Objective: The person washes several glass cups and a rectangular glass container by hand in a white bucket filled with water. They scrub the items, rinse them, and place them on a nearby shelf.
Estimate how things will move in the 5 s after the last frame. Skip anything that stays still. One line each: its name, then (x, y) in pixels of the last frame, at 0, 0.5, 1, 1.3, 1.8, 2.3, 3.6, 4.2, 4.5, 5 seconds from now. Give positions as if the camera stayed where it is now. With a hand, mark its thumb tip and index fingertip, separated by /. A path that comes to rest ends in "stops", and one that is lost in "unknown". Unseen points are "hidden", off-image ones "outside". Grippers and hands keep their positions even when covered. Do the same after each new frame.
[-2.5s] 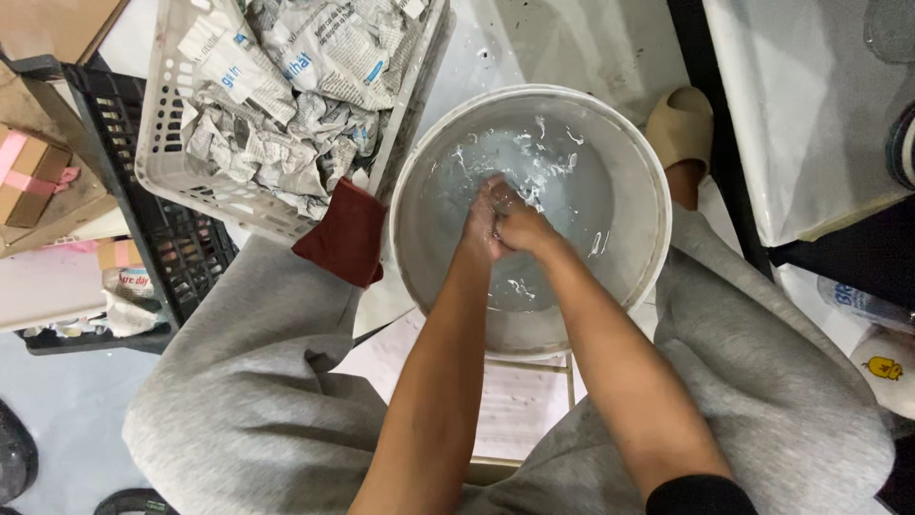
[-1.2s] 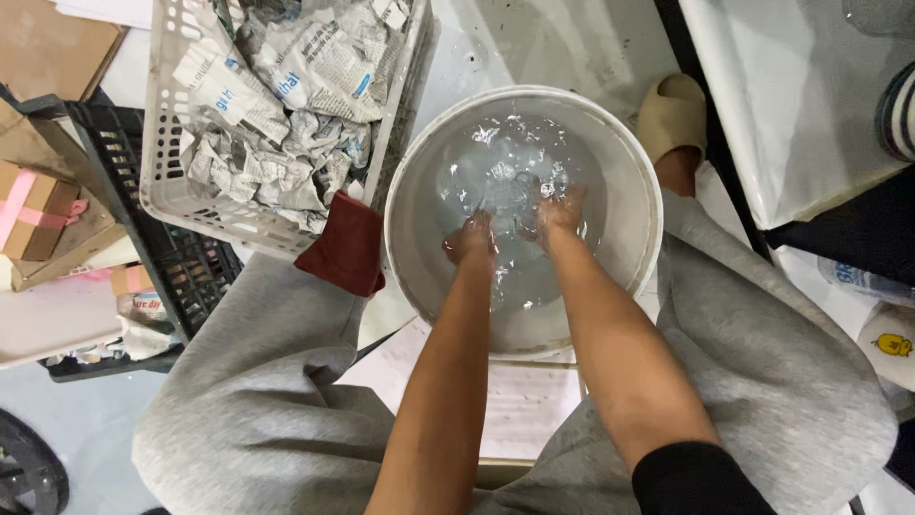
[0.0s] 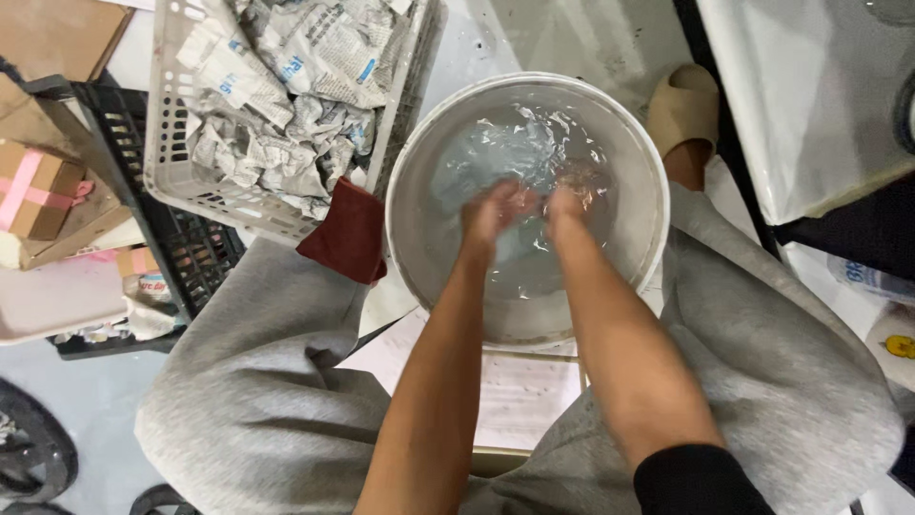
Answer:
ribbed clear glass cup: (540, 197) (530, 224) (528, 219) (527, 199) (526, 249) (502, 214) (508, 206) (505, 205) (506, 201) (495, 176)
left hand: (502, 192)/(513, 194) (538, 271)/(537, 233) (533, 256)/(543, 224) (509, 176)/(494, 200) (472, 163)/(462, 172) (513, 178)/(506, 193) (438, 173)/(447, 181) (470, 190)/(461, 205) (474, 171)/(455, 182) (527, 190)/(507, 161)
right hand: (566, 167)/(565, 175) (537, 175)/(529, 186) (549, 172)/(537, 183) (552, 169)/(543, 181) (497, 190)/(500, 219) (518, 183)/(530, 211) (508, 181)/(493, 188) (552, 172)/(557, 182) (552, 174)/(542, 188) (545, 183)/(533, 200)

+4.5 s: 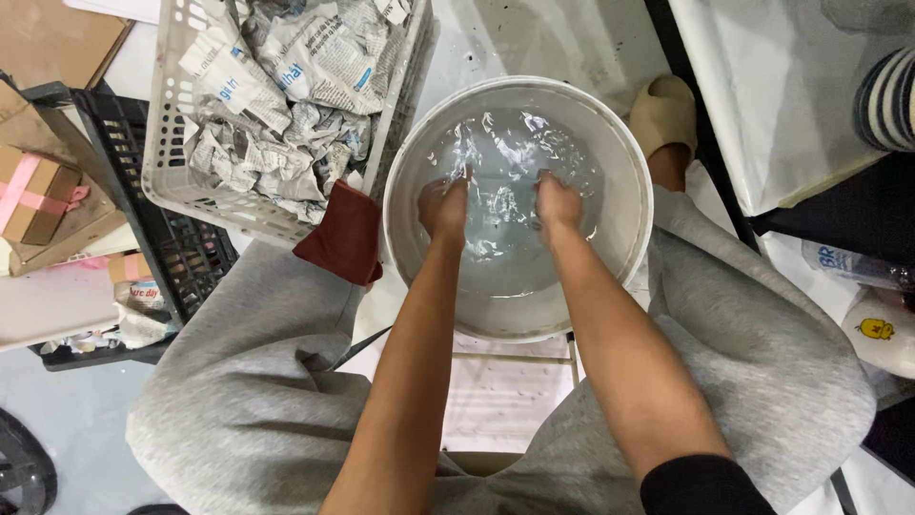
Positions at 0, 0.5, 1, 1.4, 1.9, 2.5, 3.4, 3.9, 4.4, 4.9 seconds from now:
ribbed clear glass cup: (500, 200) (490, 174) (510, 167) (528, 159) (527, 154) (570, 245) (535, 222) (518, 214) (534, 247) (518, 194)
left hand: (469, 169)/(450, 181) (520, 186)/(501, 160) (539, 197)/(517, 139) (554, 201)/(539, 134) (563, 225)/(548, 148) (599, 357)/(607, 252) (557, 332)/(523, 189) (541, 311)/(509, 184) (546, 349)/(506, 222) (541, 272)/(524, 157)
right hand: (545, 175)/(535, 189) (538, 185)/(527, 201) (545, 150)/(515, 157) (555, 154)/(516, 152) (567, 157)/(535, 163) (560, 296)/(573, 220) (502, 287)/(531, 193) (490, 278)/(520, 188) (491, 280)/(535, 209) (483, 250)/(523, 170)

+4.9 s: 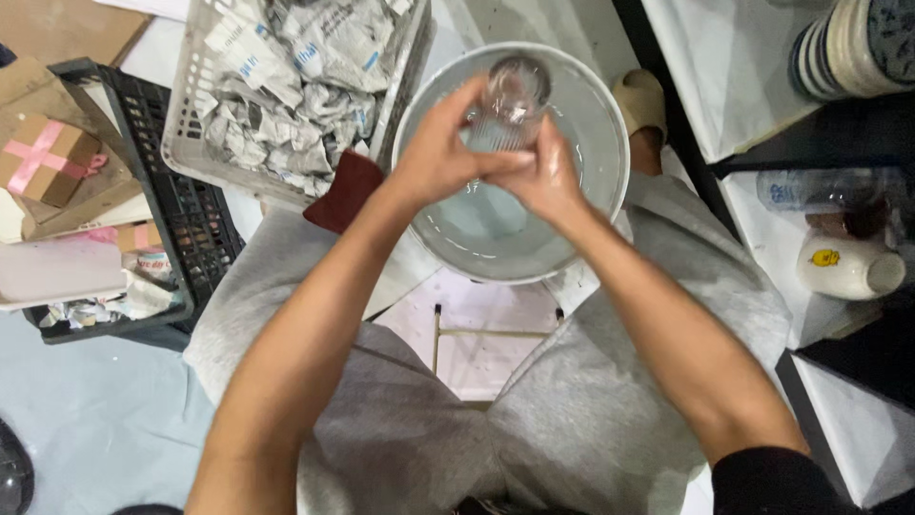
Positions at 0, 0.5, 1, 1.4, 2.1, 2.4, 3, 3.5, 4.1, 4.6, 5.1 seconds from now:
ribbed clear glass cup: (509, 107) (495, 113) (497, 121) (509, 116) (519, 96) (512, 112) (537, 111) (571, 102) outside outside outside
left hand: (533, 162)/(513, 67) (526, 167)/(515, 79) (521, 177)/(510, 83) (522, 176)/(528, 78) (535, 170)/(528, 72) (531, 166)/(512, 71) (538, 166)/(536, 72) (545, 158)/(516, 45) (579, 205)/(590, 146) (575, 203)/(576, 168) (564, 212)/(564, 180)
right hand: (478, 170)/(511, 96) (467, 172)/(506, 83) (466, 184)/(494, 109) (479, 171)/(504, 112) (484, 161)/(529, 85) (479, 169)/(519, 86) (491, 162)/(531, 94) (521, 138)/(559, 123) outside outside outside

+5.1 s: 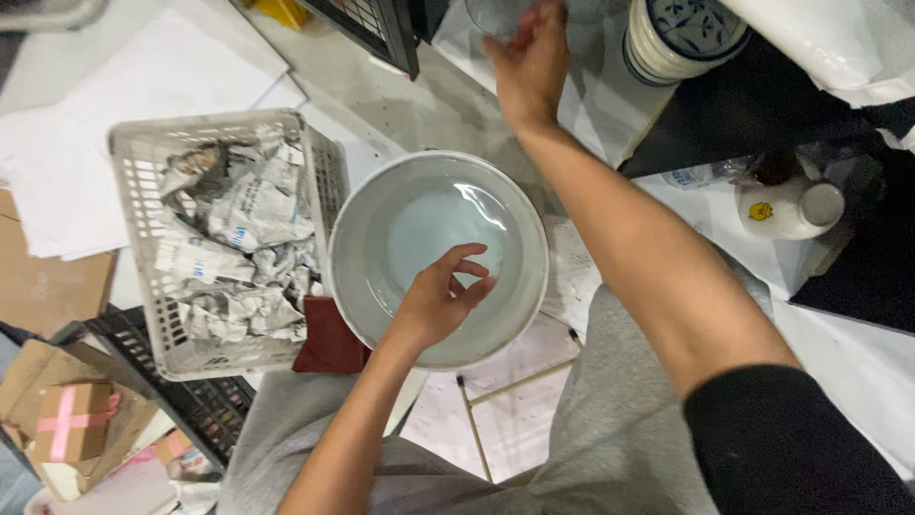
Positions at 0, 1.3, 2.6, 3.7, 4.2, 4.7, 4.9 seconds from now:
smooth clear glass cup: hidden outside (426, 251) (449, 288) (459, 283) stops
left hand: (492, 284)/(482, 253) outside (459, 268)/(418, 255) (445, 269)/(441, 283) (474, 286)/(442, 280) (447, 262)/(450, 273) (441, 266)/(453, 277)
right hand: (486, 42)/(522, 31) outside (442, 302)/(451, 247) (446, 268)/(450, 258) (440, 264)/(467, 246) (450, 244)/(481, 230) (449, 242)/(471, 235)

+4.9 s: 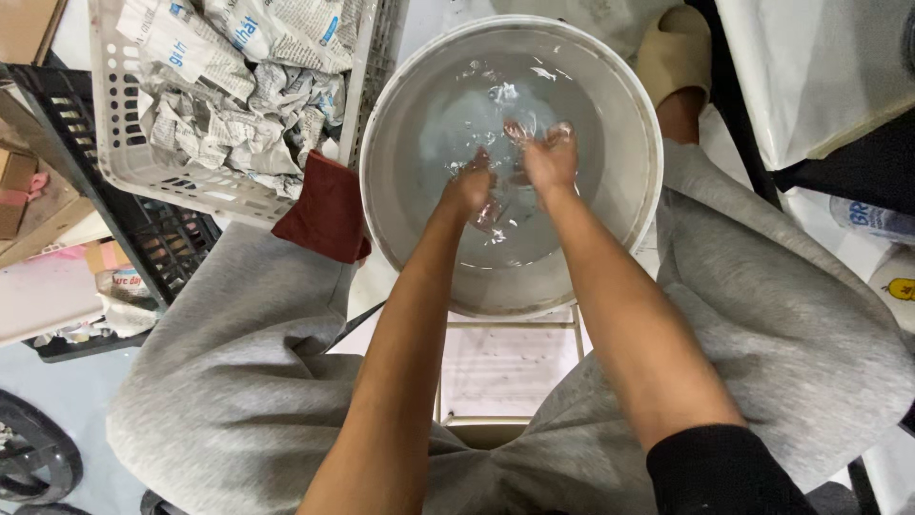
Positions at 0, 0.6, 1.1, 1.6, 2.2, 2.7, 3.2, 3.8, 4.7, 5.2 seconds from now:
smooth clear glass cup: (503, 179) (494, 158) (489, 174) (482, 172) (483, 180) (489, 158) (500, 158) (487, 138) (516, 139) (498, 147)
left hand: (485, 150)/(489, 167) (482, 124)/(461, 128) (463, 142)/(451, 159) (436, 139)/(457, 153) (463, 138)/(487, 151) (423, 134)/(440, 132) (440, 133)/(476, 116) (463, 132)/(493, 150) (498, 134)/(517, 124) (444, 151)/(463, 158)
right hand: (516, 127)/(544, 131) (508, 125)/(499, 145) (513, 155)/(506, 136) (482, 154)/(493, 153) (476, 156)/(466, 161) (528, 124)/(536, 142) (544, 137)/(536, 135) (524, 121)/(518, 122) (540, 90)/(576, 102) (518, 107)/(534, 93)

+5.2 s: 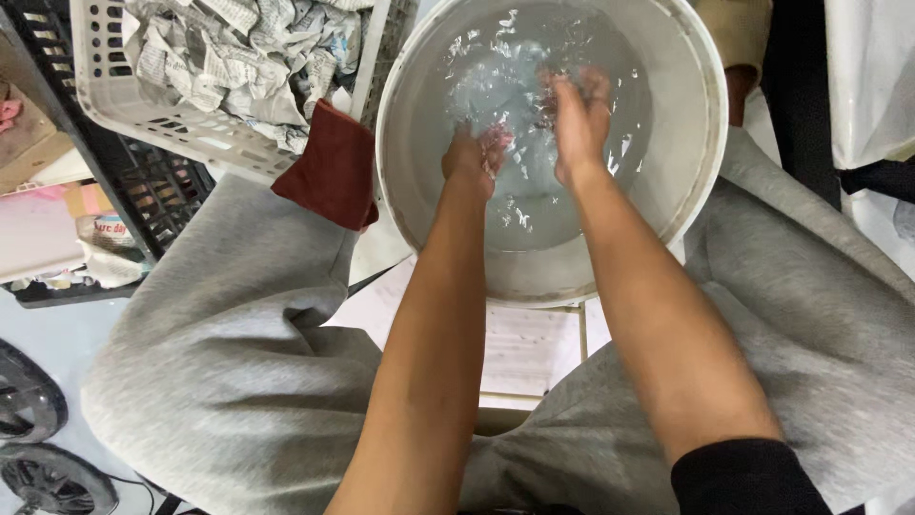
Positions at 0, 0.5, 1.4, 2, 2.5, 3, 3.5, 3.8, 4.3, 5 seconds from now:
smooth clear glass cup: (526, 122) (537, 123) (521, 84) (537, 66) (535, 98) (523, 94) (560, 106) (548, 136) (541, 124) (534, 125)
left hand: (466, 121)/(485, 130) (509, 98)/(528, 108) (479, 70)/(526, 72) (488, 56)/(541, 56) (470, 64)/(488, 63) (480, 71)/(488, 54) (537, 38)/(561, 13) (567, 65)/(532, 42) (502, 55)/(528, 76) (515, 47)/(522, 66)
right hand: (558, 78)/(575, 64) (585, 73)/(597, 74) (482, 74)/(510, 31) (488, 53)/(516, 22) (591, 54)/(595, 52) (576, 90)/(571, 110) (592, 86)/(548, 100) (569, 101)/(537, 121) (525, 104)/(536, 98) (568, 93)/(554, 128)

